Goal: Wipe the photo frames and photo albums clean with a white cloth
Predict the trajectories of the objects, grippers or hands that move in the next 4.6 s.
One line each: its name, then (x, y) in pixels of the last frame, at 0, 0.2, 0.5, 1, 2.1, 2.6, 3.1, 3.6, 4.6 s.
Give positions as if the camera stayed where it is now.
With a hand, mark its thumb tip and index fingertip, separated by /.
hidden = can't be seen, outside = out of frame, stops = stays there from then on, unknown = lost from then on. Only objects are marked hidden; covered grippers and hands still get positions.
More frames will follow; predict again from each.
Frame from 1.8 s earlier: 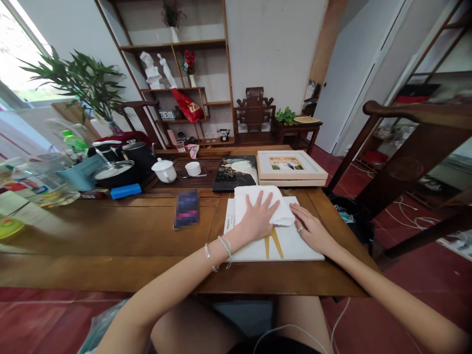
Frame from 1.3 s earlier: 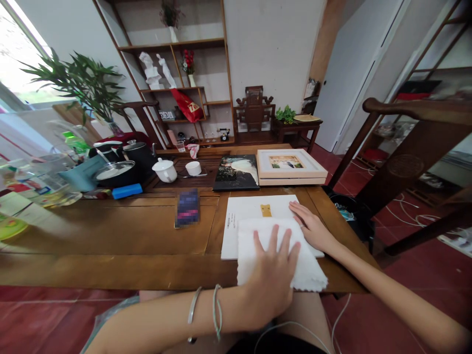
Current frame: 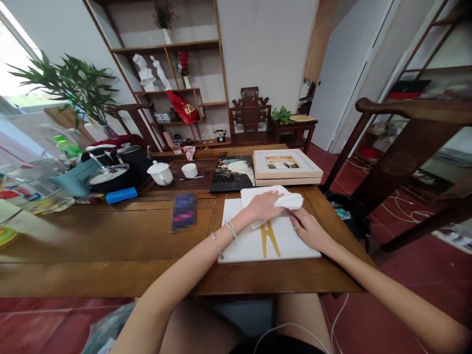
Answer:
white cloth with scalloped edges: (270, 201) (280, 197) (268, 196) (238, 233) (232, 269) (238, 208) (251, 236) (255, 213) (263, 232)
left hand: (285, 206)/(284, 196) (295, 199)/(291, 193) (282, 201)/(279, 195) (240, 253)/(257, 227) (222, 300)/(259, 257) (250, 225)/(257, 203) (257, 261)/(273, 229) (266, 231)/(273, 207) (273, 257)/(283, 225)

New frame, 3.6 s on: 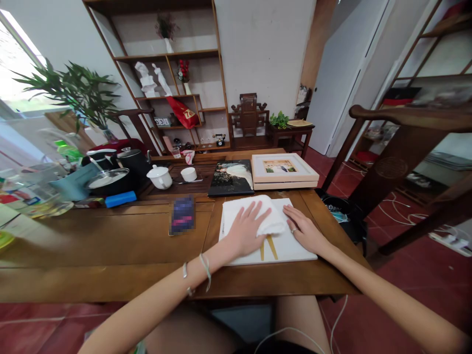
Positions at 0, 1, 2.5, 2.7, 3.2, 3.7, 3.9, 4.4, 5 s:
white cloth with scalloped edges: (253, 216) (260, 235) (262, 215) (266, 246) (270, 204) (255, 202) (235, 208) (236, 246) (234, 234)
left hand: (264, 234)/(270, 210) (271, 259)/(281, 227) (267, 235)/(279, 215) (272, 267)/(287, 238) (286, 206)/(289, 202) (262, 210)/(268, 200) (240, 221)/(253, 204) (235, 273)/(257, 239) (236, 257)/(254, 227)

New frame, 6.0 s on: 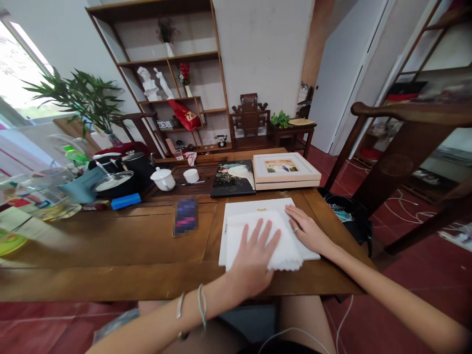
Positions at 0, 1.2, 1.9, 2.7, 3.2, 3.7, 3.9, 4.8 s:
white cloth with scalloped edges: (263, 241) (286, 274) (275, 205) (258, 255) (254, 211) (237, 233) (239, 268) (229, 235)
left hand: (271, 269)/(281, 233) (302, 290)/(300, 255) (288, 208)/(288, 202) (258, 280)/(280, 245) (261, 224)/(269, 205) (241, 255)/(256, 226) (233, 299)/(261, 254) (230, 258)/(250, 229)

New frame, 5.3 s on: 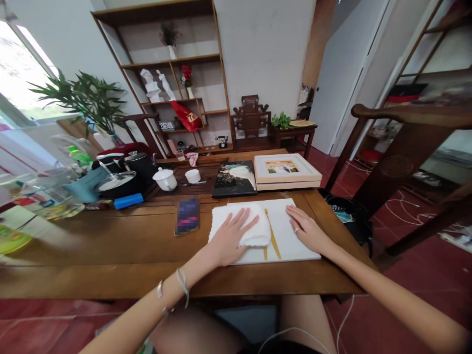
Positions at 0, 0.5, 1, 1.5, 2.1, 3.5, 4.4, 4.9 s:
white cloth with scalloped edges: (240, 225) (241, 222) (240, 235) (240, 209) (250, 238) (279, 264) (267, 227) (268, 264)
left hand: (247, 243)/(258, 218) (249, 242)/(261, 217) (244, 256)/(260, 227) (248, 224)/(257, 205) (253, 262)/(270, 230) (295, 283)/(299, 248) (275, 243)/(281, 219) (276, 284)/(283, 249)

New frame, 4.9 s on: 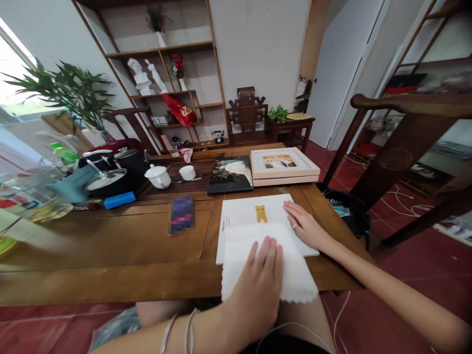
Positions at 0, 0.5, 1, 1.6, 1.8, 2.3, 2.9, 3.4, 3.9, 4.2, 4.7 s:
white cloth with scalloped edges: (265, 263) (250, 210) (247, 245) (235, 206) (237, 209) (234, 278) (232, 203) (233, 243) (239, 215) (264, 199) (264, 197)
left hand: (273, 283)/(281, 247) (255, 224)/(263, 204) (253, 270)/(264, 237) (238, 222)/(251, 200) (239, 225)/(252, 204) (224, 313)/(257, 261) (241, 210)/(244, 196) (232, 269)/(253, 233) (252, 223)/(255, 212) (276, 202)/(275, 199) (273, 204)/(272, 201)

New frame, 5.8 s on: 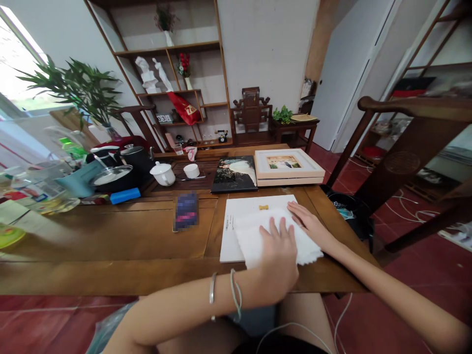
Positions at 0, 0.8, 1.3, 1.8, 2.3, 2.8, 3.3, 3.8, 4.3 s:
white cloth with scalloped edges: (274, 237) (267, 252) (257, 214) (264, 257) (247, 203) (234, 259) (235, 206) (234, 239) (237, 217)
left hand: (289, 258)/(294, 227) (273, 279)/(291, 242) (262, 234)/(275, 210) (268, 287)/(286, 246) (254, 214)/(261, 198) (228, 282)/(257, 247) (240, 222)/(252, 202) (231, 264)/(256, 233) (241, 235)/(255, 210)

